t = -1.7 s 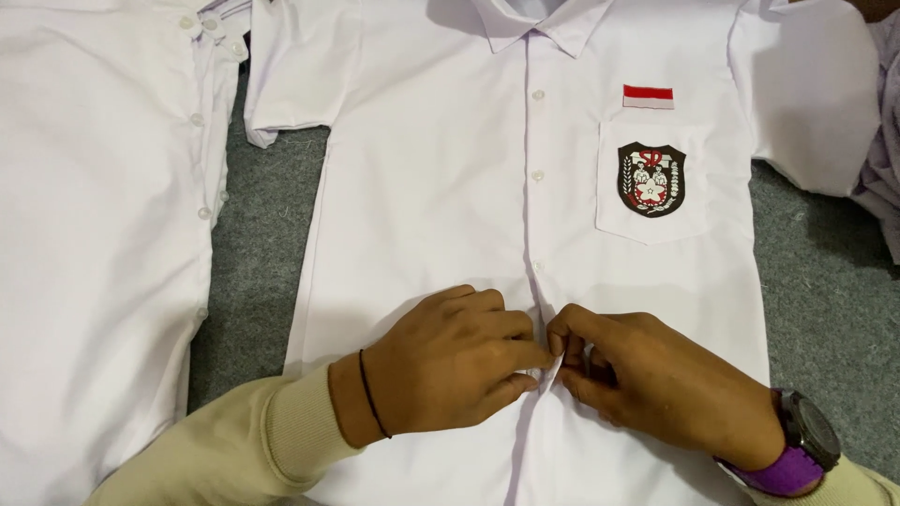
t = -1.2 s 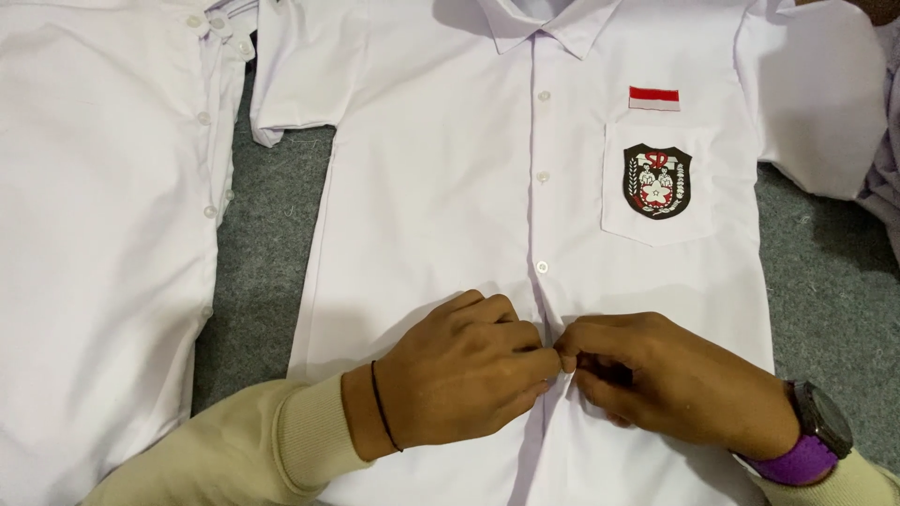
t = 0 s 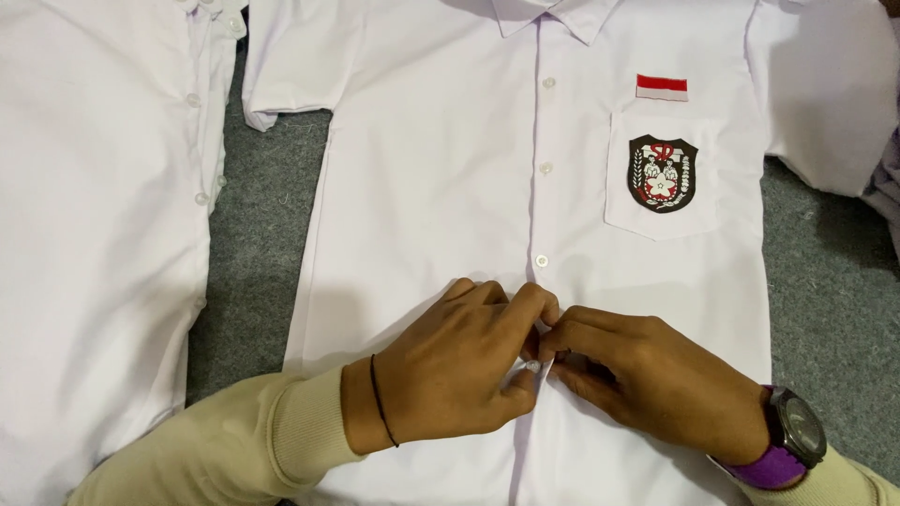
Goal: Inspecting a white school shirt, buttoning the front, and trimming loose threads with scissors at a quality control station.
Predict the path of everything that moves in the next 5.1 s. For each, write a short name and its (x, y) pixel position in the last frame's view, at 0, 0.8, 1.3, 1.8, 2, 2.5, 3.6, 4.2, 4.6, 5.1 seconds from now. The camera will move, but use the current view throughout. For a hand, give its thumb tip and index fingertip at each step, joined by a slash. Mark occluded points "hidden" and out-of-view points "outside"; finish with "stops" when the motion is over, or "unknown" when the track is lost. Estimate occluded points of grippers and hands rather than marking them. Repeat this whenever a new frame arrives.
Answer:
left hand: (530, 378)/(547, 327) (538, 367)/(543, 325) (538, 370)/(542, 332) (525, 363)/(538, 337) (521, 367)/(539, 341) (511, 362)/(532, 343) (549, 386)/(509, 341) (543, 379)/(522, 363) (540, 373)/(522, 351) (543, 362)/(521, 354)
right hand: (554, 377)/(538, 360) (554, 376)/(560, 362) (547, 377)/(544, 355) (546, 393)/(541, 357) (544, 387)/(535, 355) (552, 372)/(534, 356) (548, 366)/(536, 355) (550, 366)/(542, 363) (549, 367)/(540, 357) (552, 365)/(545, 353)

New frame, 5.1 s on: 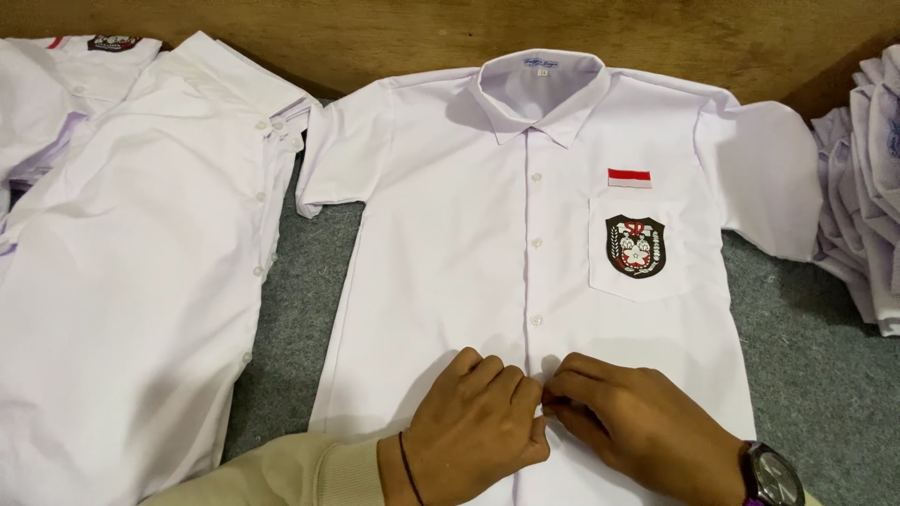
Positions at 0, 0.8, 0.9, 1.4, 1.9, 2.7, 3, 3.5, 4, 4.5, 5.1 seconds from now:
left hand: (542, 412)/(521, 405) (522, 415)/(524, 403) (526, 414)/(523, 404) (539, 421)/(528, 409) (525, 415)/(525, 406) (527, 412)/(533, 401) (529, 407)/(528, 386) (531, 394)/(537, 359) (535, 400)/(528, 349) (522, 393)/(518, 351) (534, 399)/(516, 352)

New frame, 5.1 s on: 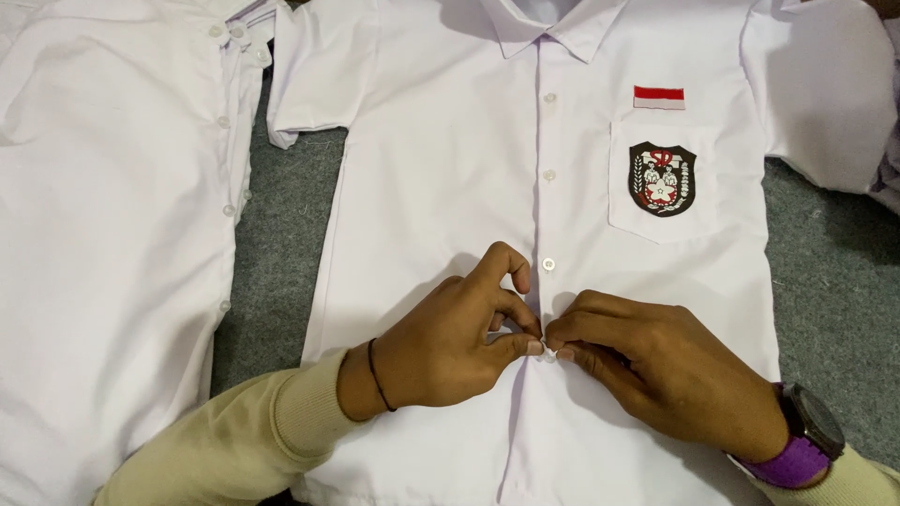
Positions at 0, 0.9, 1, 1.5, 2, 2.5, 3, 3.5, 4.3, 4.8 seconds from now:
left hand: (540, 348)/(521, 297) (551, 357)/(537, 292) (551, 357)/(537, 291) (545, 346)/(526, 297) (545, 349)/(526, 303) (556, 350)/(532, 282) (548, 343)/(524, 293) (526, 347)/(538, 305) (517, 491)/(531, 345) outside
right hand: (568, 353)/(546, 351) (571, 350)/(558, 333) (575, 357)/(558, 339) (560, 367)/(560, 338) (562, 371)/(563, 349) (559, 377)/(568, 348) (550, 370)/(566, 351) (546, 373)/(562, 358) (587, 479)/(593, 332) outside

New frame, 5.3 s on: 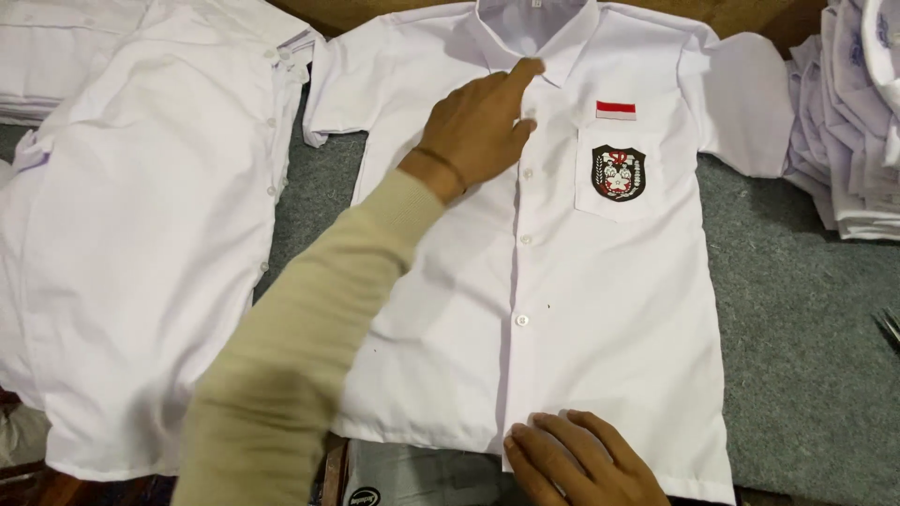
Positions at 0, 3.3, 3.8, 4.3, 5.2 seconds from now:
white school shirt with flag patch and pocket crest: (527, 218) (536, 249) (535, 253) (524, 237) (518, 220)
right hand: (517, 451)/(507, 441) (499, 53)/(536, 50) (509, 45)/(531, 46) (503, 58)/(523, 32) (536, 146)/(528, 122)

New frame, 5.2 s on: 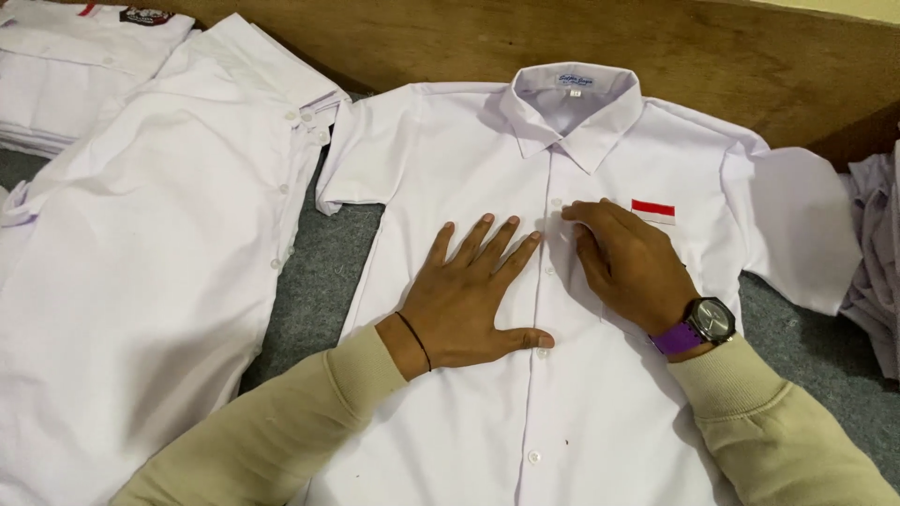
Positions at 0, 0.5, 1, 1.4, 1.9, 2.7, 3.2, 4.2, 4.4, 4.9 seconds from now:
left hand: (551, 340)/(537, 236) (549, 338)/(544, 252) (532, 151)/(548, 113) (516, 125)/(533, 103) (506, 114)/(516, 107) (528, 113)/(540, 81) (539, 128)/(553, 74) (571, 161)/(568, 152) (552, 106)/(523, 88) (524, 127)/(531, 89)
right hand: (571, 240)/(564, 211) (551, 252)/(547, 212) (556, 256)/(549, 210) (563, 201)/(554, 171) (543, 132)/(555, 147) (626, 83)/(649, 77) (623, 96)/(644, 80) (628, 94)/(635, 96) (632, 95)/(637, 98) (625, 96)/(641, 93)

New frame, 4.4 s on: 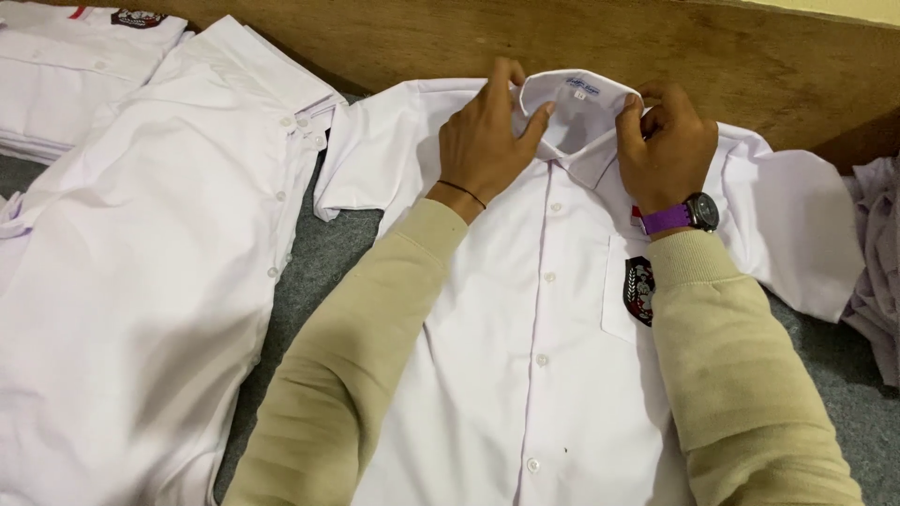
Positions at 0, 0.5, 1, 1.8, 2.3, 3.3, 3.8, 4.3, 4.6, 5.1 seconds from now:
left hand: (550, 109)/(520, 91) (522, 131)/(529, 91) (539, 112)/(541, 86) (538, 109)/(548, 81) (549, 113)/(553, 113) (495, 90)/(491, 70) (515, 142)/(494, 109) (528, 165)/(527, 82) (528, 164)/(532, 71) (527, 135)/(516, 79)
right hand: (632, 98)/(636, 100) (624, 99)/(641, 95) (615, 98)/(642, 103) (606, 106)/(606, 93) (596, 120)/(587, 109) (609, 124)/(595, 107) (563, 141)/(556, 139) (563, 136)/(560, 138) (563, 138)/(559, 137) (639, 135)/(632, 143)

